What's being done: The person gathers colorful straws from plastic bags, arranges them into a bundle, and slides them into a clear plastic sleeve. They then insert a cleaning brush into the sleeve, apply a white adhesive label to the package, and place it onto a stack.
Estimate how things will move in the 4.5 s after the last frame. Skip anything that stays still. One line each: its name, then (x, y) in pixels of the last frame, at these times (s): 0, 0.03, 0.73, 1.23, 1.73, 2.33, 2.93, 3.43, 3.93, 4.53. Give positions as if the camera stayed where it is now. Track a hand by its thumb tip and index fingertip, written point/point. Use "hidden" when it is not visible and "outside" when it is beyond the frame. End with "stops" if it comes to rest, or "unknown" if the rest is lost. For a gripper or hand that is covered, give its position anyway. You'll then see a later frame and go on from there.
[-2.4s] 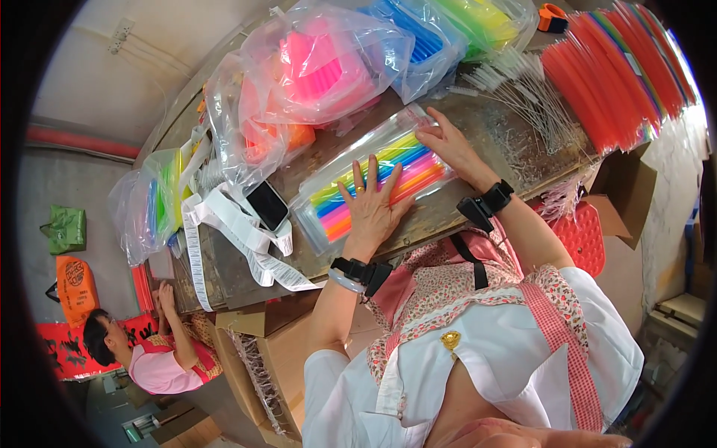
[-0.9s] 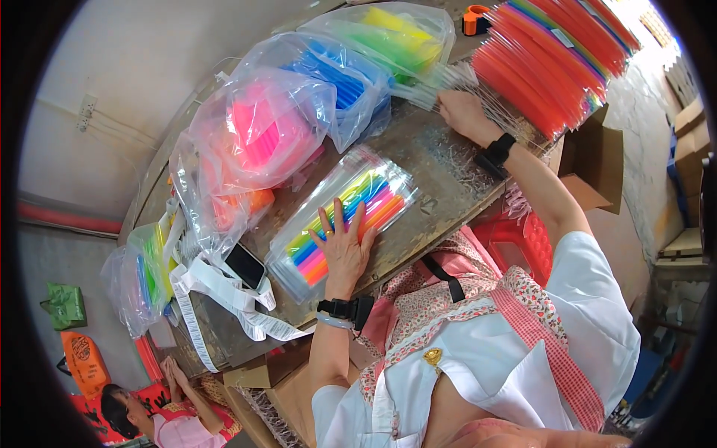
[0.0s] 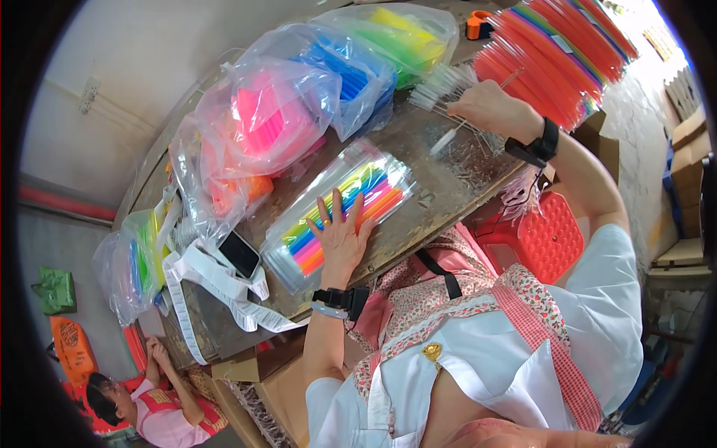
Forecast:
wire cleaning brush: (467, 118) (467, 119) (406, 151) hidden hidden hidden hidden hidden hidden hidden
right hand: (466, 120)/(456, 116) (465, 118)/(455, 115) (431, 140)/(425, 137) (384, 154)/(382, 152) (376, 161)/(378, 162) (380, 153)/(378, 151) (390, 155)/(383, 134) (379, 161)/(374, 139) (372, 149)/(372, 134) (379, 145)/(385, 138)

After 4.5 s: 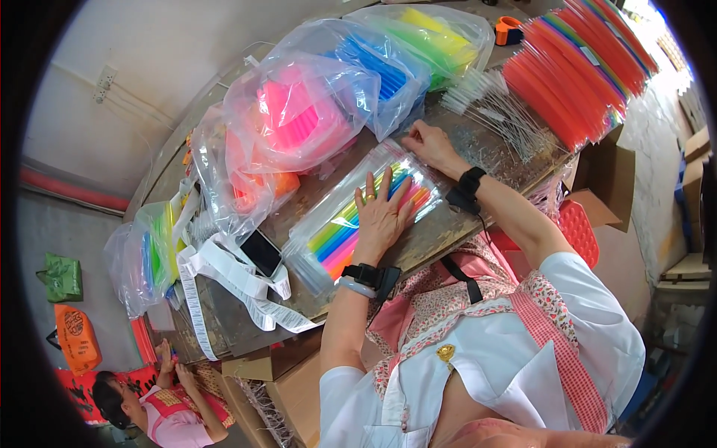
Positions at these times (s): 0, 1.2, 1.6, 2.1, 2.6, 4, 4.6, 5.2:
clear sleeve of rainbow straws: hidden (363, 219) (380, 209) (375, 212) (370, 222) (367, 221) (371, 218) (376, 212)
right hand: (408, 145)/(414, 138) (408, 146)/(413, 146) (419, 132)/(424, 130) (419, 131)/(420, 135) (410, 150)/(415, 145) (409, 152)/(413, 148) (409, 148)/(414, 145) (429, 132)/(424, 139)

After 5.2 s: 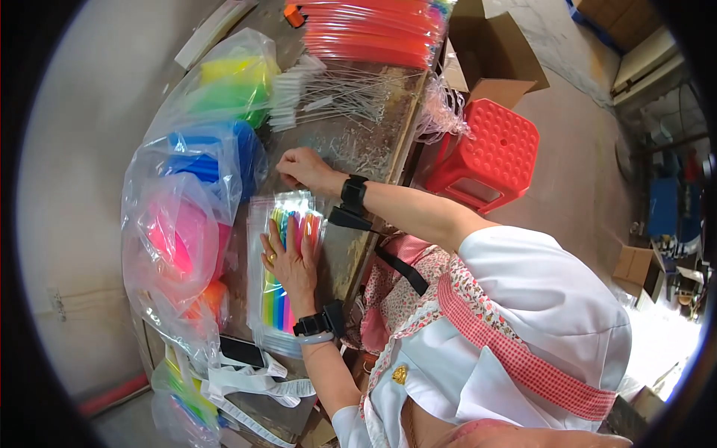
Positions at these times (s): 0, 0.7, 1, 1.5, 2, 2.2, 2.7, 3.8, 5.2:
thin adhesive backing strip: (280, 183) (444, 179) (446, 153) (439, 142) hidden hidden hidden hidden hidden
left hand: (306, 238)/(290, 219) (297, 243)/(281, 225) (294, 245)/(277, 228) unknown
right hand: (279, 166)/(281, 174) (443, 158)/(445, 161) (449, 148)/(447, 149) (446, 139)/(443, 138) (445, 132)/(441, 134) (446, 132)/(441, 134) (455, 193)/(455, 191) (274, 191)/(285, 185) (332, 248)/(317, 237)

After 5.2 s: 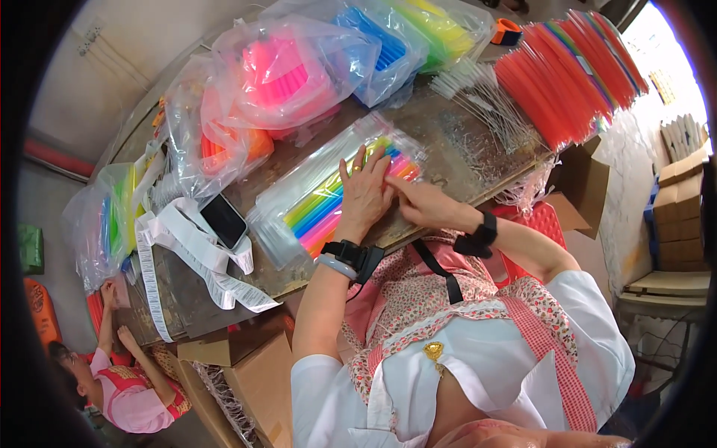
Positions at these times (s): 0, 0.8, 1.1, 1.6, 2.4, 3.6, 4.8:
left hand: (393, 179)/(386, 155) (397, 180)/(396, 157) (399, 181)/(405, 162) (399, 186)/(404, 166) (404, 189)/(408, 171) (385, 173)/(361, 146) (354, 169)/(351, 162)
right hand: (401, 203)/(396, 185) (414, 178)/(415, 174) (393, 233)/(396, 226) (388, 127)/(403, 137) (370, 145)/(381, 145) (381, 189)/(368, 150) (394, 211)/(383, 176)

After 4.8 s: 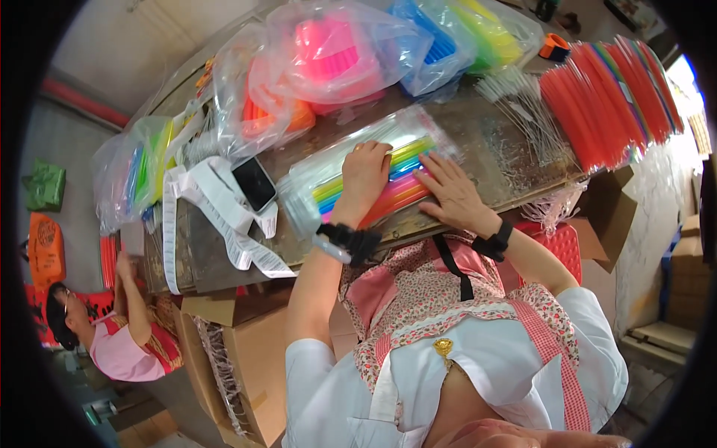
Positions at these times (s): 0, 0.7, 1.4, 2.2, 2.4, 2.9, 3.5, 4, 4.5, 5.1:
clear sleeve of rainbow straws: (375, 183) (395, 176) (400, 169) (390, 180) (400, 185) (373, 187) (363, 201) stops
long strip of white labels: (224, 218) (224, 218) (224, 218) (224, 218) (224, 218) (224, 218) (229, 225) (220, 236) (232, 221) (215, 206)
white adhesive label: hidden hidden hidden hidden hidden hidden hidden (286, 287) (264, 246) (378, 180)
left hand: (390, 156)/(388, 149) (411, 141)/(407, 139) (410, 134)/(416, 131) (399, 155)/(408, 136) (382, 178)/(381, 151) (383, 183)/(365, 156) (296, 273)/(291, 263) (304, 288)/(297, 272) (302, 293)/(294, 273) (316, 260)/(302, 245)
right hand: (422, 203)/(417, 167) (415, 213)/(414, 176) (415, 214)/(412, 178) (423, 217)/(420, 181) (450, 173)/(457, 140) (421, 164)/(419, 133) (355, 257)/(338, 247) (302, 280)/(283, 274) (298, 257)/(291, 253) (396, 183)/(394, 166)

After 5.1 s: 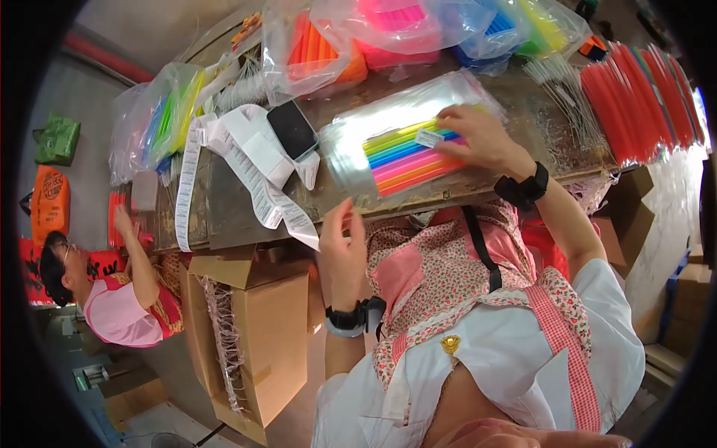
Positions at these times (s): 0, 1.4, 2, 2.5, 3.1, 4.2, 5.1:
orange straws: hidden hidden hidden hidden hidden (312, 49) (387, 126)
red-orange straws: hidden hidden hidden hidden hidden (335, 65) (420, 90)
left hand: (354, 217)/(340, 199) (403, 140)/(404, 136) (408, 148)/(408, 143) (418, 153)/(407, 132) (422, 190)/(413, 164) (357, 193)/(352, 179) (408, 138)/(397, 116)

